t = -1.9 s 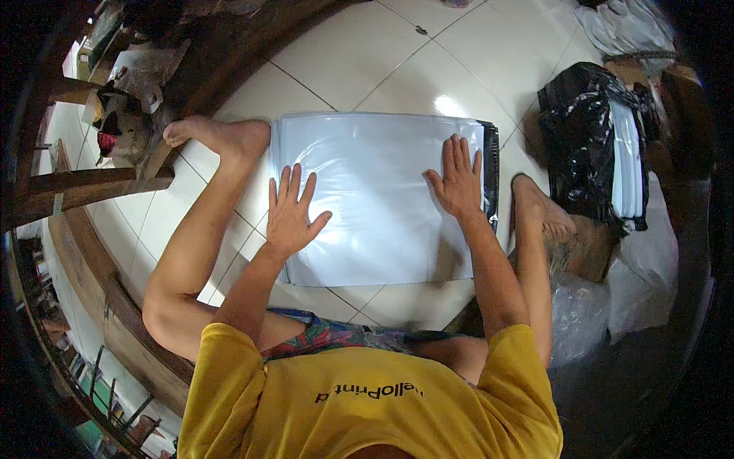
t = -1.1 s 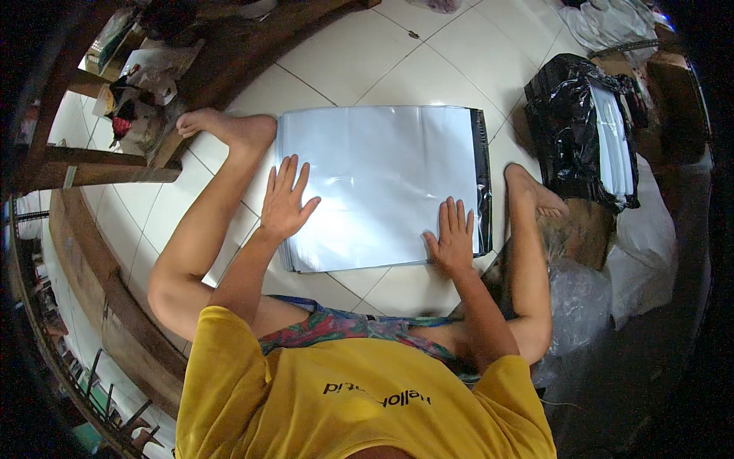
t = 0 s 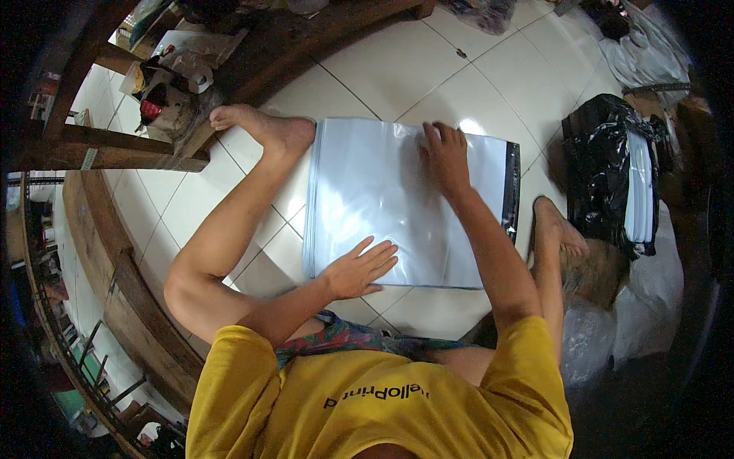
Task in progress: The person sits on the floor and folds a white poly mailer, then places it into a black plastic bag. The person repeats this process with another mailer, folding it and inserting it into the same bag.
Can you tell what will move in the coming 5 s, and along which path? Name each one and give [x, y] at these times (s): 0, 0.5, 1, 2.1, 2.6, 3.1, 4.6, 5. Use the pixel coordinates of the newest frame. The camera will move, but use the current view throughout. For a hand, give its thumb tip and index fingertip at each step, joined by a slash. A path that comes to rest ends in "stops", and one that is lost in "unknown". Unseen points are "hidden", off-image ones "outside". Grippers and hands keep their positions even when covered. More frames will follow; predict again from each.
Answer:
left hand: [380, 289]/[394, 258] [372, 283]/[384, 254] [373, 278]/[380, 256] [362, 269]/[370, 254] [334, 257]/[342, 240] [320, 255]/[323, 242] stops
right hand: [424, 146]/[426, 131] [406, 280]/[405, 262] [407, 277]/[406, 263] [406, 271]/[405, 260] [437, 275]/[434, 256] [470, 277]/[463, 256] [489, 281]/[503, 252] [497, 248]/[511, 241]

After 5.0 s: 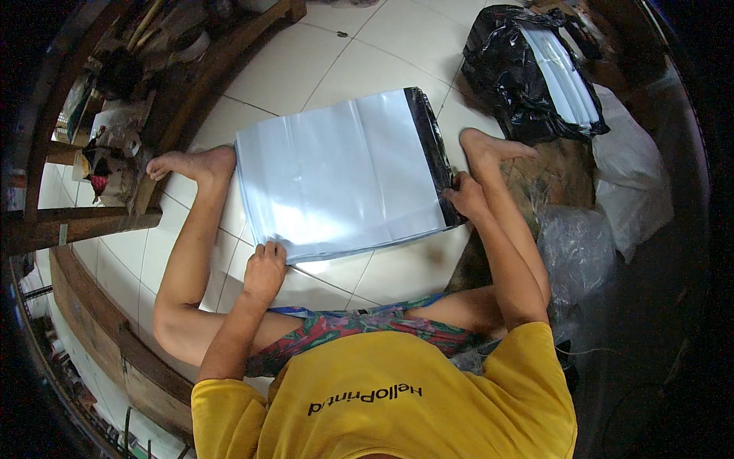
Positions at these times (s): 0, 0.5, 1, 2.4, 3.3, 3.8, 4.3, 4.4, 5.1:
left hand: [279, 263]/[275, 250] [281, 265]/[275, 250] [279, 265]/[275, 252] [277, 268]/[276, 254] [278, 266]/[277, 255] [283, 263]/[277, 254] [278, 256]/[267, 246] [274, 245]/[262, 234] [268, 214]/[260, 217]
right hand: [444, 192]/[456, 180] [443, 194]/[452, 190] [444, 191]/[455, 186] [421, 106]/[429, 100] [429, 98]/[437, 84] [439, 223]/[427, 207] [448, 213]/[441, 201] [447, 207]/[444, 196] [424, 199]/[415, 170]

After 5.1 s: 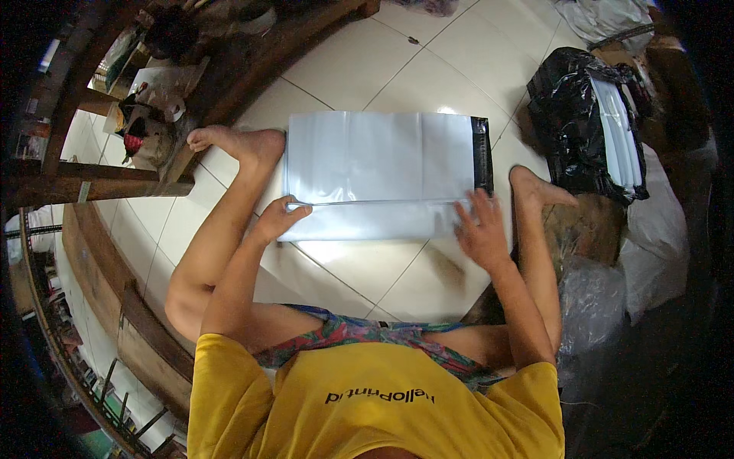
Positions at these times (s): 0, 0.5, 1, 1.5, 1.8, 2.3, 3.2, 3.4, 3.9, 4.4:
stack of white poly mailers with black flaps: [388, 179] [392, 175] [390, 171] [388, 162] [399, 174] [398, 176] [395, 171] [397, 199] [394, 187] [406, 203]
left hand: [308, 206]/[297, 207] [325, 223]/[318, 202] [313, 236]/[323, 200] [313, 198]/[303, 184] [306, 172]/[290, 174] [327, 197]/[314, 168] [328, 208]/[337, 179] [326, 201]/[330, 178] [346, 211]/[359, 172] [376, 234]/[383, 209]
right hand: [465, 226]/[465, 197] [455, 228]/[445, 202] [458, 230]/[446, 200] [466, 204]/[475, 182] [487, 180]/[501, 177] [444, 224]/[443, 183] [482, 216]/[482, 182] [487, 210]/[489, 184] [422, 238]/[429, 228] [434, 194]/[413, 186]

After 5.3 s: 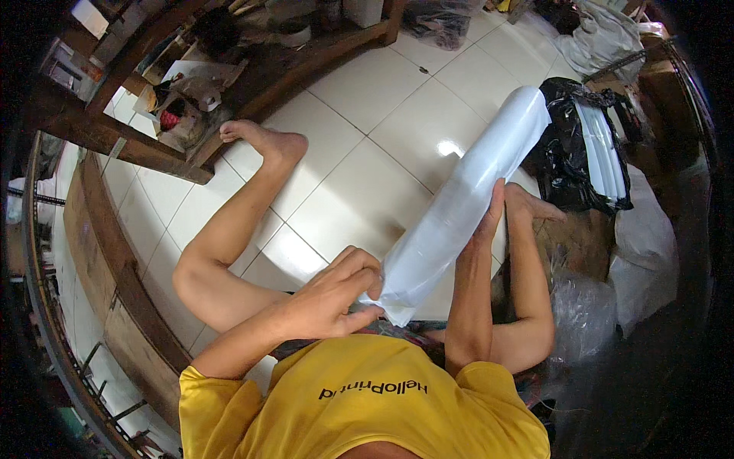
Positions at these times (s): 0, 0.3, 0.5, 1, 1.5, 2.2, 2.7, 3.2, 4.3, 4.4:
stack of white poly mailers with black flaps: [461, 204] [467, 206] [461, 203] [501, 156] [513, 164] [495, 163] [476, 153] [459, 119] [461, 142] [460, 128]
left hand: [377, 316]/[379, 296] [365, 303]/[374, 286] [354, 294]/[356, 292] [438, 251]/[429, 168] [416, 289]/[434, 205] [437, 290]/[409, 210] [423, 230]/[408, 150] [423, 203]/[401, 128] [421, 207]/[392, 126] [417, 205]/[391, 127]
right hand: [502, 182]/[469, 168] [506, 180]/[475, 165] [510, 179]/[478, 163] [481, 175]/[489, 162] [510, 232]/[491, 168] [473, 217]/[501, 176] [475, 173]/[464, 147] [476, 140]/[492, 91] [445, 41]/outside [438, 51]/outside

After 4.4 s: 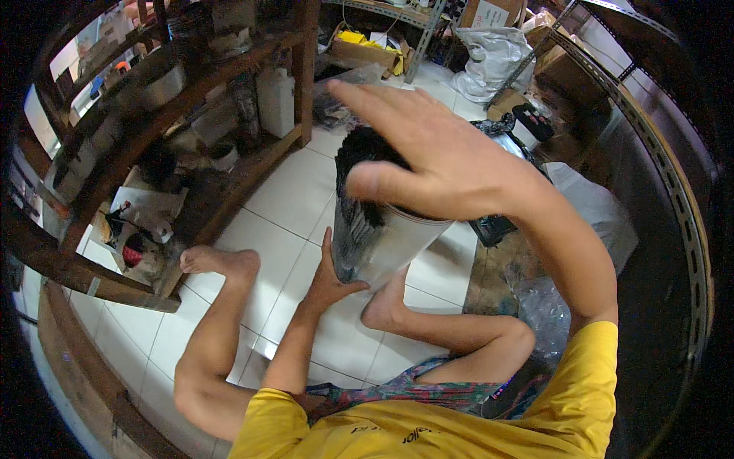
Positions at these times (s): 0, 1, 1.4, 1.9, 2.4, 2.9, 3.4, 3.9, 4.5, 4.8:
stack of white poly mailers with black flaps: [384, 220] [383, 226] [388, 213] [377, 211] [407, 217] [396, 206] [414, 212] [407, 204] [409, 213] [417, 225]
left hand: [370, 288]/[327, 228] [378, 285]/[343, 231] [371, 291]/[343, 236] [378, 293]/[346, 237] [384, 290]/[342, 248] [370, 291]/[343, 244] [385, 291]/[342, 244] [377, 290]/[341, 238] [383, 293]/[343, 243] [391, 296]/[348, 246]
right hand: [351, 192]/[342, 101] [356, 179]/[358, 82] [384, 206]/[381, 99] [370, 224]/[353, 116] [403, 150]/[394, 64] [394, 161]/[395, 61] [462, 165]/[462, 149] [455, 162]/[457, 155] [439, 186]/[421, 149] [444, 208]/[406, 172]

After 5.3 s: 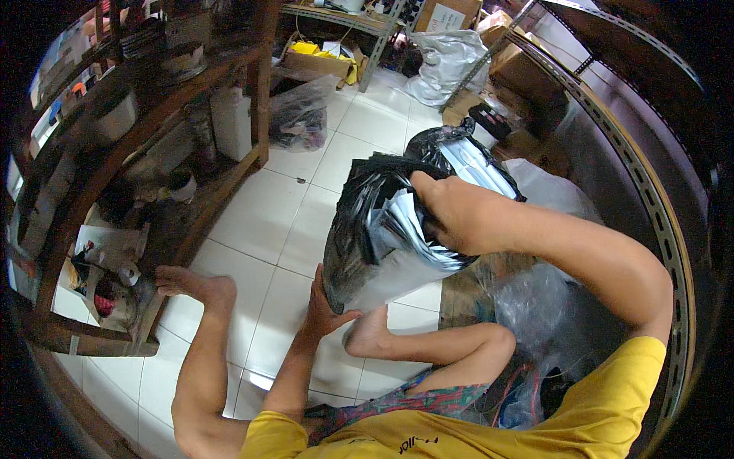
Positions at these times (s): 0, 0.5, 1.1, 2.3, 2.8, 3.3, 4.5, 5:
left hand: [360, 315]/[320, 266] [361, 316]/[321, 266] [363, 312]/[319, 265] [373, 308]/[328, 267] [369, 312]/[328, 264] unknown
right hand: [432, 224]/[426, 190] [428, 222]/[393, 187] [433, 220]/[414, 170] [444, 198]/[433, 170] [418, 187]/[404, 151] [445, 193]/[434, 165] [452, 207]/[439, 186] [436, 215]/[413, 180]

